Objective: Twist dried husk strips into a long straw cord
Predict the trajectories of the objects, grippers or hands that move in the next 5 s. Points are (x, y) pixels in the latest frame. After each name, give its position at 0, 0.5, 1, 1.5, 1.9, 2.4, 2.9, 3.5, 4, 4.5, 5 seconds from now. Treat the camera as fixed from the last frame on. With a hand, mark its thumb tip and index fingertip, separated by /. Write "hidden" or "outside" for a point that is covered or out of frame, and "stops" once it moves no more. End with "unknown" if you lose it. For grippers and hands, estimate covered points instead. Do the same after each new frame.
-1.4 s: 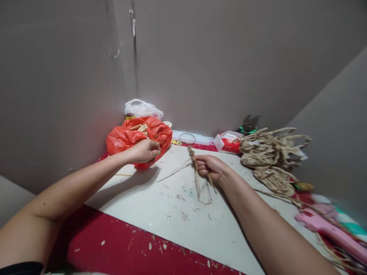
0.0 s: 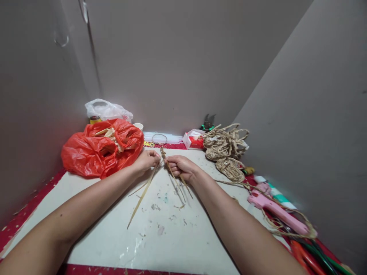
thin dried husk strip: (143, 194) (138, 190) (138, 191) (143, 192) (144, 195) (144, 196) (139, 196) (143, 196) (136, 194) (129, 204) hidden
left hand: (162, 158)/(159, 158) (166, 161)/(163, 158) (165, 161)/(162, 163) (165, 159)/(163, 162) (165, 161)/(162, 162) (164, 161)/(162, 161) (163, 159)/(160, 160) (164, 159)/(162, 162) (163, 162)/(163, 166) (161, 163)/(163, 164) (161, 156)/(161, 159)
right hand: (165, 161)/(169, 162) (165, 160)/(165, 164) (168, 162)/(170, 163) (165, 162)/(168, 165) (167, 165)/(168, 169) (157, 172)/(161, 176) (160, 162)/(167, 171) (163, 159)/(167, 164) (162, 163)/(165, 166) (162, 160)/(170, 163) (165, 163)/(168, 163)

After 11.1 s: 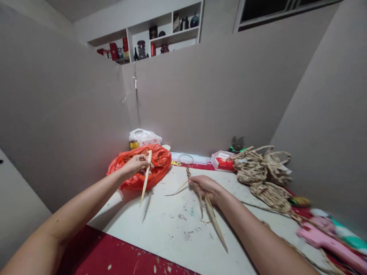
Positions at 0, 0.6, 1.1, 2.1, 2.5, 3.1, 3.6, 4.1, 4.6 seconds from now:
wide pale husk strip: (146, 177) (189, 195) (183, 197) (182, 201) (183, 200) (182, 197) (184, 202) (189, 193) (189, 193)
long pale husk strip: hidden hidden hidden hidden hidden hidden (138, 164) (172, 239) (172, 239)
left hand: (152, 164)/(148, 162) (190, 180)/(184, 177) (192, 183)/(185, 178) (191, 179)/(187, 181) (191, 180)/(187, 181) (189, 177)/(186, 178) (153, 148)/(154, 144) (184, 177)/(185, 176) (195, 177)/(190, 175)
right hand: (189, 180)/(192, 182) (190, 176)/(192, 179) (188, 175)/(191, 180) (189, 179)/(198, 182) (188, 179)/(198, 183) (187, 179)/(195, 183) (190, 185)/(194, 186) (193, 180)/(200, 179) (189, 180)/(197, 182)

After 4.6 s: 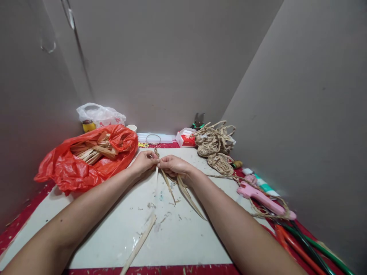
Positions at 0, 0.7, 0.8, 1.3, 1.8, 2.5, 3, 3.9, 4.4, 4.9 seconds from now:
wide pale husk strip: (157, 180) (153, 181) (149, 182) (146, 178) hidden hidden hidden hidden hidden hidden
right hand: (156, 166)/(163, 166) (158, 166)/(160, 170) (158, 166)/(159, 171) (157, 164)/(159, 169) (158, 163)/(160, 167) (160, 163)/(165, 165) (158, 163)/(164, 166) (155, 173)/(155, 179) (160, 151)/(162, 159) (156, 160)/(159, 167)

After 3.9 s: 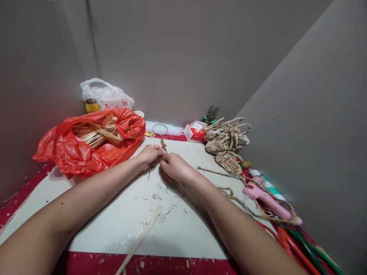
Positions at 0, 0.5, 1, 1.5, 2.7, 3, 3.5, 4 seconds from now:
right hand: (162, 164)/(161, 170) (171, 141)/(171, 150) (164, 150)/(167, 158) (163, 151)/(168, 155) (166, 153)/(169, 155) (166, 158)/(167, 161) (170, 158)/(170, 162) (161, 167)/(163, 174)

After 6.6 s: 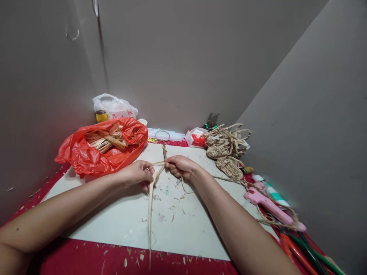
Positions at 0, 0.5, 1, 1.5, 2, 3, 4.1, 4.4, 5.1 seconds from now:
long pale husk strip: (150, 214) (113, 198) (108, 212) (108, 212) (108, 212) (108, 212) (108, 212) (108, 212) (109, 169)
left hand: (158, 182)/(153, 176) (159, 162)/(162, 160) (163, 161)/(159, 166) (168, 176)/(165, 178) (165, 159)/(164, 165) (166, 161)/(161, 162) (151, 161)/(153, 164) (132, 176)/(128, 179) (125, 164)/(126, 164)
right hand: (166, 163)/(170, 165) (166, 162)/(170, 165) (165, 162)/(168, 165) (163, 161)/(170, 163) (165, 161)/(167, 164) (161, 175)/(166, 183) (164, 159)/(173, 165) stops

